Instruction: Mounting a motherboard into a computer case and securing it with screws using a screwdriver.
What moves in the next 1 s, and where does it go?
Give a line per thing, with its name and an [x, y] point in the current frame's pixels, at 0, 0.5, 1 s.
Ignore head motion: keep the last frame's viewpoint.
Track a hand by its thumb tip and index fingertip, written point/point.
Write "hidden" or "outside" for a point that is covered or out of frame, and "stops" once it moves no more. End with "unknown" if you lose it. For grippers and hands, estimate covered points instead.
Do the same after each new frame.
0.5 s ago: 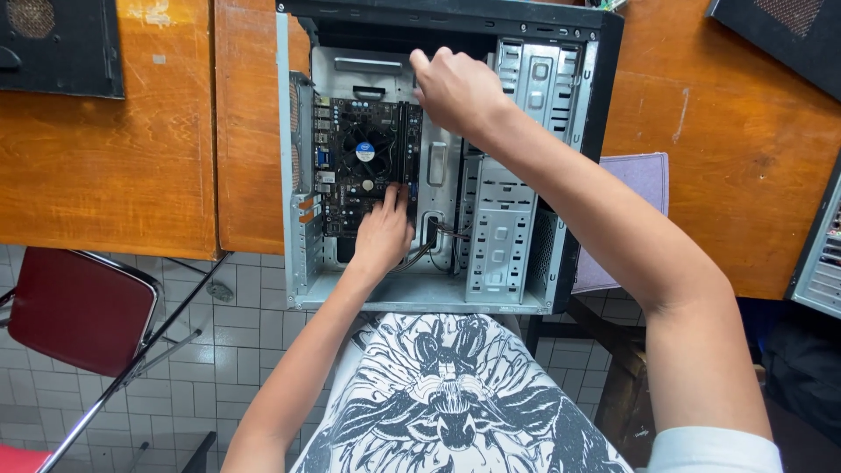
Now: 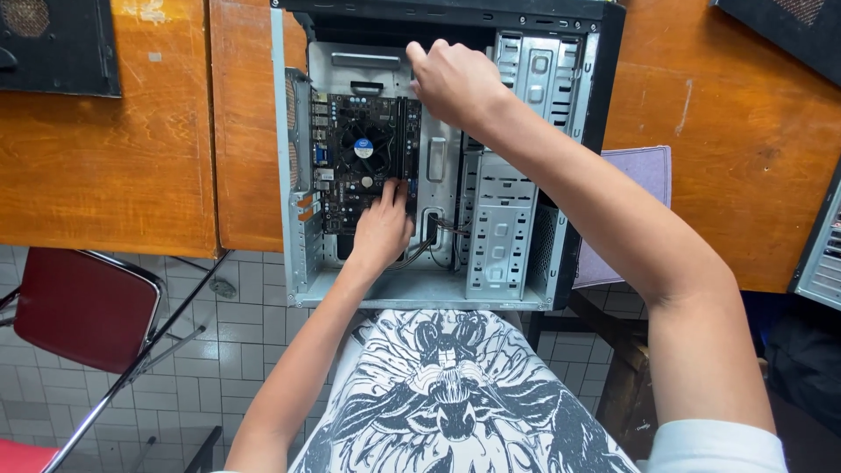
right hand: [414, 88]/[419, 61] [425, 96]/[422, 68] [429, 100]/[422, 68]

